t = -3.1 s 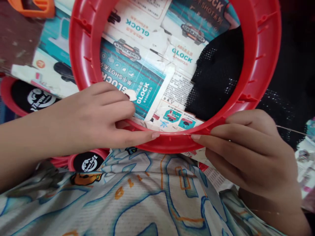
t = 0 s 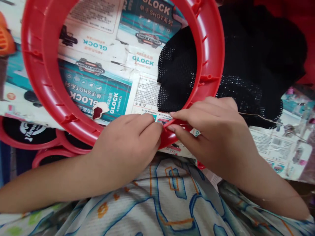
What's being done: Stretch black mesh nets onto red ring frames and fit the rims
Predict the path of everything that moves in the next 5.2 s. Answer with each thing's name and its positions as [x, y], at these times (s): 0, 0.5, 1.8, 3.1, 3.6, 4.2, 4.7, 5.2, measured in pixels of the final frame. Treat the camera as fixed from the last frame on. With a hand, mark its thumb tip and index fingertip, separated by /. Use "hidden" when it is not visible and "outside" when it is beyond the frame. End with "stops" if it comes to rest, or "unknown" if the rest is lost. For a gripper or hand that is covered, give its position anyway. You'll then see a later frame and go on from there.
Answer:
red plastic ring frame: [124, 58] [119, 60] [119, 63] [144, 55] [136, 64] [126, 65] [119, 65] [122, 64]
thin copper wire string: [169, 123] [182, 120] [195, 116] [170, 121] [160, 132] [158, 134] [167, 130] [165, 131]
left hand: [154, 127]/[154, 129] [155, 129]/[155, 132] [153, 133]/[171, 130] [117, 136]/[121, 140] [147, 138]/[151, 134] [143, 139]/[147, 140] [143, 136]/[146, 138] [143, 137]/[145, 142]
right hand: [174, 119]/[174, 120] [190, 113]/[186, 117] [206, 104]/[209, 120] unknown

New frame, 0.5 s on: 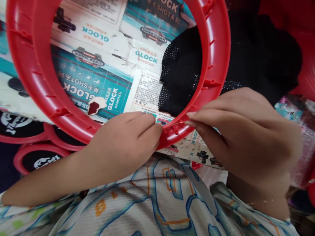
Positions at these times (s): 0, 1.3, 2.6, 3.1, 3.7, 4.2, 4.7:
red plastic ring frame: [122, 52] [121, 56] [149, 51] [139, 59] [129, 59] [122, 58] [125, 57]
thin copper wire string: [183, 121] [196, 118] [171, 122] [159, 132] [157, 134] [167, 131] [165, 131]
left hand: [155, 129]/[154, 132] [152, 133]/[170, 131] [113, 134]/[118, 138] [146, 138]/[150, 134] [142, 138]/[145, 139] [141, 135]/[144, 137] [141, 137]/[143, 141]
right hand: [192, 115]/[187, 119] [208, 107]/[209, 123] unknown

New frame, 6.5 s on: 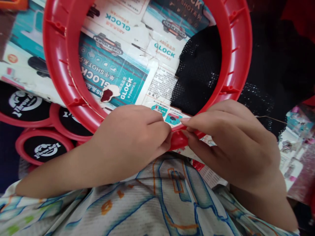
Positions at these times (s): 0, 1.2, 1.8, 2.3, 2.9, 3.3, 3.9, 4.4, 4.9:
red plastic ring frame: [149, 54] [144, 55] [148, 51] [144, 51] [142, 53] [142, 56] [142, 58] stops
thin copper wire string: [179, 127] [178, 127] [180, 127] [178, 127] [178, 126] [179, 125] [179, 126] [180, 122] [191, 121]
left hand: [174, 130]/[156, 138] [169, 124]/[157, 135] [168, 124]/[157, 132] [167, 123]/[155, 134] [166, 121]/[156, 132] [164, 122]/[158, 131] [163, 122]/[156, 132] stops
right hand: [188, 126]/[180, 125] [191, 123]/[182, 113] [185, 132]/[185, 133] [184, 129]/[185, 137] [184, 127]/[184, 134] [185, 125]/[182, 127] [184, 125]/[182, 129] [186, 128]/[182, 121] [203, 121]/[196, 119]

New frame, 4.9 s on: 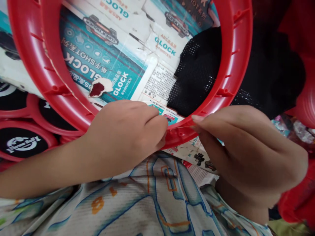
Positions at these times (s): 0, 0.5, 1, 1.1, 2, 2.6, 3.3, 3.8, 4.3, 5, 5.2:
red plastic ring frame: [137, 50] [131, 48] [134, 47] [135, 48] [140, 48] [137, 47] [152, 45] [151, 43] [152, 44] [145, 49] [146, 47]
thin copper wire string: [187, 124] [195, 117] [195, 125] [194, 125] [189, 124] [188, 127] [182, 129] [184, 128] [191, 125] [186, 125] [186, 125]
left hand: [159, 123]/[149, 134] [160, 127]/[146, 136] [155, 130]/[142, 138] [155, 130]/[141, 140] [170, 128]/[164, 140] [164, 132]/[156, 143] [151, 128]/[140, 132] [173, 128]/[172, 127] [175, 121]/[167, 134] [170, 121]/[159, 135] [164, 123]/[159, 134]
right hand: [199, 125]/[193, 123] [201, 114]/[208, 98] [212, 121]/[210, 121] [210, 121]/[207, 120] [202, 121]/[201, 119] [201, 122]/[199, 118] [195, 127]/[195, 124] [199, 126]/[190, 110] [197, 134]/[194, 127] [194, 123]/[192, 128] [196, 122]/[202, 124]

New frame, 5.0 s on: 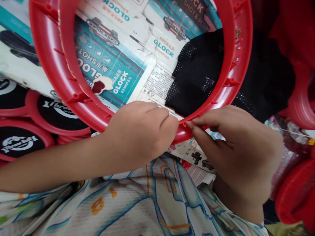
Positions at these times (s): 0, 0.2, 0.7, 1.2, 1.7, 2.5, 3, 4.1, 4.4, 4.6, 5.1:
red plastic ring frame: [145, 50] [146, 49] [147, 51] [147, 51] [154, 47] [153, 48] [155, 49] [159, 47] [160, 45] [157, 48] [157, 42]
thin copper wire string: [183, 123] [183, 124] [187, 127] [185, 124] [186, 120] [185, 125] [183, 125] [185, 123] [197, 124] [194, 120] [195, 120]
left hand: [168, 119]/[158, 133] [163, 121]/[157, 132] [157, 123]/[148, 127] [157, 124]/[147, 126] [178, 121]/[166, 126] [163, 125]/[147, 130] [161, 122]/[145, 131] [177, 122]/[166, 130] [173, 122]/[160, 131] [171, 120]/[159, 130] [186, 119]/[170, 128]
right hand: [191, 121]/[189, 125] [193, 120]/[198, 122] [202, 123]/[198, 127] [198, 121]/[195, 116] [198, 119]/[192, 106] [195, 119]/[194, 111] [199, 122]/[196, 111] [200, 121]/[198, 107] [214, 121]/[207, 115] [208, 115]/[205, 121] [205, 117]/[203, 127]

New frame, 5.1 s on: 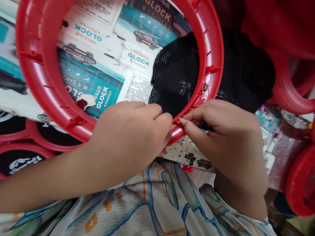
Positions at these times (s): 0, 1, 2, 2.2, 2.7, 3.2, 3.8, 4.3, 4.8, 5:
thin copper wire string: [177, 121] [184, 117] [176, 121] [176, 122] [174, 125] [173, 126] [174, 125] [165, 127] stops
left hand: [167, 122]/[155, 132] [159, 124]/[153, 140] [142, 129]/[130, 136] [151, 129]/[137, 135] [167, 127]/[160, 130] [167, 126]/[159, 130] [162, 129]/[155, 135] [146, 130]/[146, 138] [148, 129]/[145, 137] [152, 128]/[141, 136]
right hand: [188, 117]/[186, 127] [195, 109]/[194, 118] [186, 121]/[184, 123] [185, 123]/[184, 124] [184, 128]/[186, 136] [181, 123]/[180, 129] [185, 123]/[182, 127] [176, 121]/[176, 132] [172, 126]/[178, 138] [174, 124]/[174, 130]

